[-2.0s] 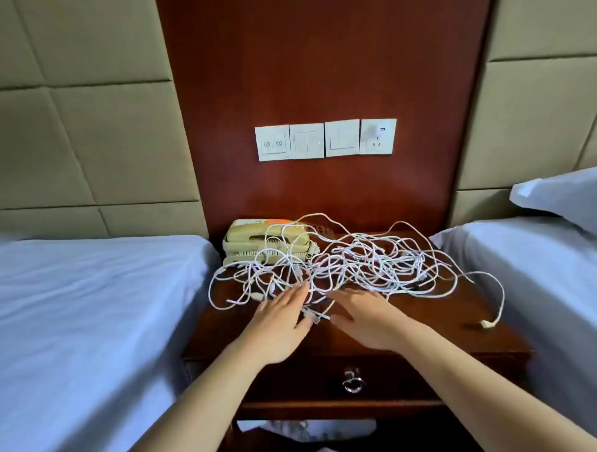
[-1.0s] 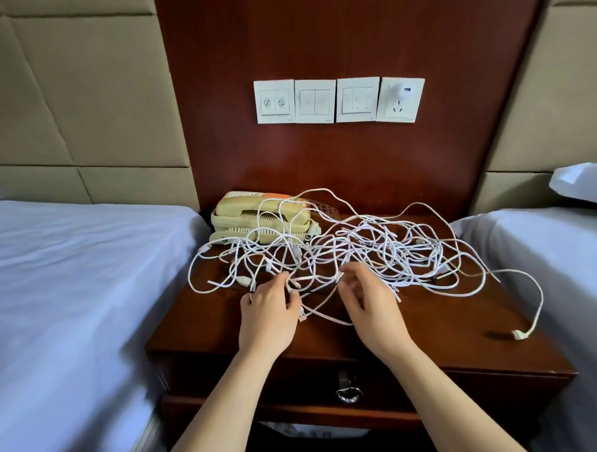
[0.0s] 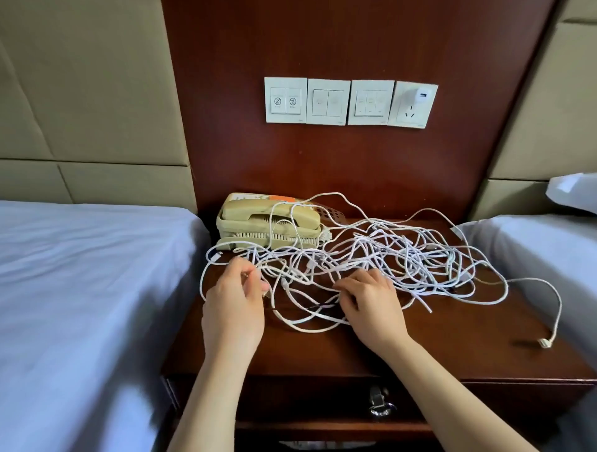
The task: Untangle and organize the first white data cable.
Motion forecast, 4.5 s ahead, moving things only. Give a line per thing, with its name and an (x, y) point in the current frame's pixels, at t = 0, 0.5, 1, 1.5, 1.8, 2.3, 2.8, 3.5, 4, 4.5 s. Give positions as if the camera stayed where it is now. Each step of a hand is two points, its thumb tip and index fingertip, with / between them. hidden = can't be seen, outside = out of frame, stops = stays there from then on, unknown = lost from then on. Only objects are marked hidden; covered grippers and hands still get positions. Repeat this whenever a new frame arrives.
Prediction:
white data cable: (285, 287) (270, 249) (296, 207) (279, 188) (272, 255) (290, 244) (262, 246) (302, 213) (308, 197) (308, 208)
left hand: (252, 267)/(260, 277) (245, 246)/(252, 255) (214, 250)/(224, 255) (253, 246)/(266, 253) (270, 242)/(279, 247) (208, 263)/(216, 268) (243, 244)/(260, 248) (208, 256)/(220, 265) (226, 250)/(240, 259) (197, 263)/(206, 261)
right hand: (341, 292)/(333, 284) (295, 265)/(295, 266) (369, 186)/(373, 199) (323, 219)/(322, 226) (281, 264)/(281, 270) (358, 216)/(370, 231) (282, 243)/(291, 254) (355, 200)/(368, 209) (373, 165)/(377, 176) (384, 165)/(407, 182)

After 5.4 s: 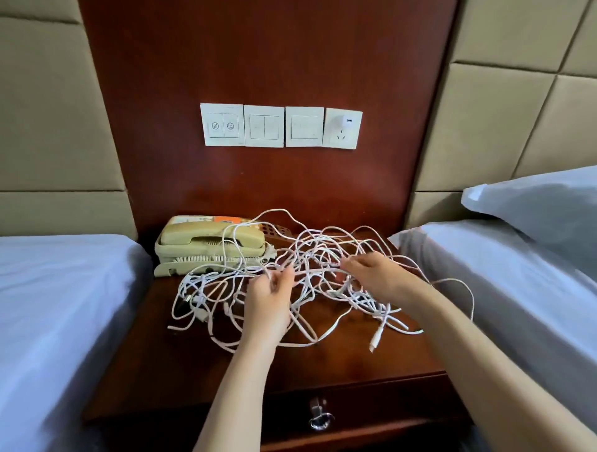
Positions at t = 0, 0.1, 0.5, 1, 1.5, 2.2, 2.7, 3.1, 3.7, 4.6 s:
white data cable: (315, 271) (321, 272) (313, 299) (311, 298) (296, 304) (302, 290) (300, 310) (302, 304) (274, 280) (294, 330)
left hand: (287, 261)/(289, 287) (298, 263)/(305, 287) (285, 272)/(289, 277) (303, 276)/(314, 291) (303, 299)/(297, 336) (296, 291)/(287, 330) (277, 275)/(285, 301) (280, 276)/(294, 301) (255, 272)/(268, 293) (277, 267)/(291, 284)
right hand: (337, 257)/(337, 285) (344, 263)/(346, 290) (329, 298)/(331, 311) (324, 262)/(316, 265) (304, 286)/(283, 257) (307, 282)/(307, 289) (303, 301)/(316, 318) (307, 299)/(308, 319) (288, 280)/(280, 292) (300, 335)/(298, 349)

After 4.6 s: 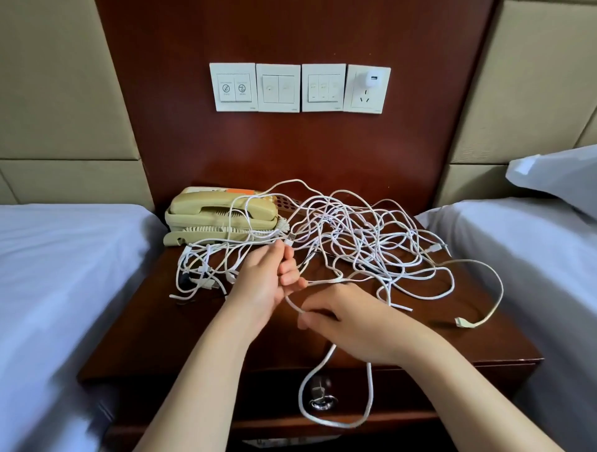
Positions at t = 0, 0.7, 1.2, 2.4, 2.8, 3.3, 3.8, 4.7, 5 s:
white data cable: (295, 306) (322, 282) (280, 292) (317, 285) (274, 277) (279, 283) (313, 290) (286, 274) (275, 272)
left hand: (281, 238)/(293, 255) (316, 247)/(329, 292) (275, 237)/(279, 260) (317, 254)/(330, 298) (265, 237)/(285, 265) (268, 235)/(299, 286) (316, 238)/(330, 293) (292, 251)/(290, 285) (270, 238)/(283, 266)
right hand: (300, 311)/(298, 326) (325, 250)/(328, 273) (297, 314)/(291, 338) (326, 262)/(334, 294) (292, 304)/(298, 328) (288, 287)/(293, 306) (314, 262)/(321, 276) (309, 263)/(314, 294) (301, 295)/(298, 310)

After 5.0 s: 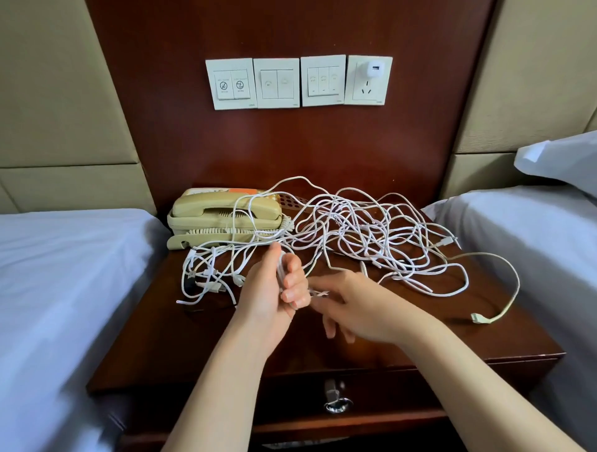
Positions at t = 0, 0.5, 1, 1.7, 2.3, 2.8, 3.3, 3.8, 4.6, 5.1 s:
white data cable: (284, 273) (275, 283) (298, 297) (322, 291) (305, 277) (318, 278) (300, 291) (276, 292) (305, 274) (310, 280)
left hand: (277, 238)/(291, 268) (253, 241)/(288, 257) (288, 242)/(317, 292) (323, 255)/(326, 304) (296, 248)/(309, 280) (319, 268)/(305, 292) (288, 257)/(277, 280) (229, 252)/(216, 273) (283, 259)/(274, 287) (305, 264)/(298, 293)
right hand: (311, 296)/(309, 312) (300, 341)/(301, 342) (308, 284)/(317, 301) (328, 272)/(347, 295) (332, 270)/(337, 301) (341, 273)/(362, 304) (370, 255)/(379, 288) (363, 283)/(393, 305) (347, 283)/(325, 293) (324, 277)/(315, 298)

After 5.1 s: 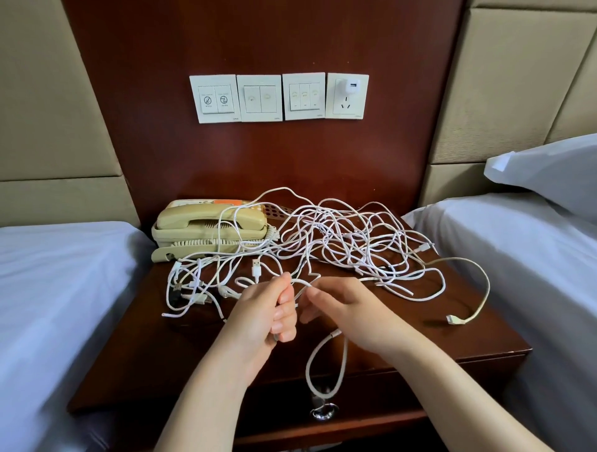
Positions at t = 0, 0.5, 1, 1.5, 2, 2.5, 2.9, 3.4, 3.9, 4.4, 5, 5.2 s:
white data cable: (294, 289) (292, 302) (264, 299) (266, 303) (309, 323) (318, 309) (312, 328) (319, 305) (299, 298) (319, 309) (270, 292) (275, 293)
left hand: (289, 273)/(282, 302) (296, 265)/(299, 316) (256, 255)/(272, 280) (253, 259)/(286, 291) (319, 273)/(330, 327) (319, 282)/(305, 319) (297, 268)/(302, 307) (297, 266)/(319, 285) (279, 258)/(290, 301) (303, 264)/(318, 297) (233, 263)/(237, 297) (247, 261)/(249, 293)
right hand: (307, 285)/(299, 306) (310, 272)/(316, 296) (286, 330)/(296, 347) (273, 320)/(292, 334) (311, 283)/(320, 300) (308, 278)/(320, 310) (301, 283)/(314, 307) (317, 264)/(332, 296) (318, 260)/(331, 297) (327, 259)/(340, 295) (259, 328)/(276, 341) (274, 317)/(294, 331)

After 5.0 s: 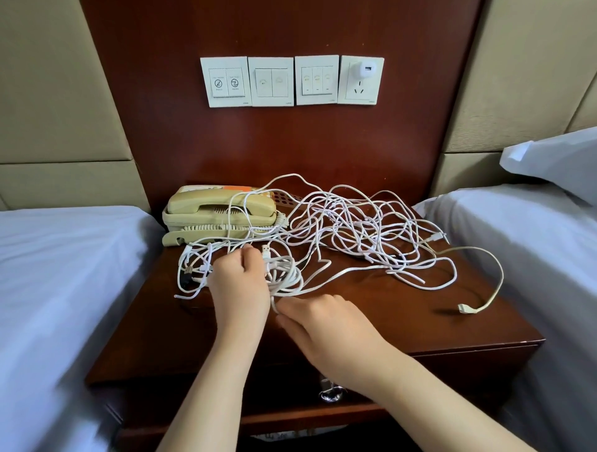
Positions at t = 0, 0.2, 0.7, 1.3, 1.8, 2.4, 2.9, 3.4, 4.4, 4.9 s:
white data cable: (282, 276) (287, 277) (341, 303) (294, 270) (318, 265) (315, 263) (311, 265) (328, 280) (320, 267) (315, 265)
left hand: (245, 247)/(250, 279) (259, 245)/(261, 276) (330, 265)/(324, 299) (257, 241)/(266, 283) (303, 234)/(323, 265) (296, 243)/(315, 281) (288, 239)/(293, 266) (313, 253)/(315, 284) (309, 252)/(331, 259) (298, 256)/(319, 276)
right hand: (271, 310)/(288, 323) (286, 300)/(306, 314) (332, 263)/(359, 291) (290, 290)/(288, 300) (319, 278)/(314, 289) (317, 278)/(317, 275) (323, 260)/(325, 273) (340, 267)/(340, 278) (330, 271)/(326, 279) (324, 279)/(328, 285)

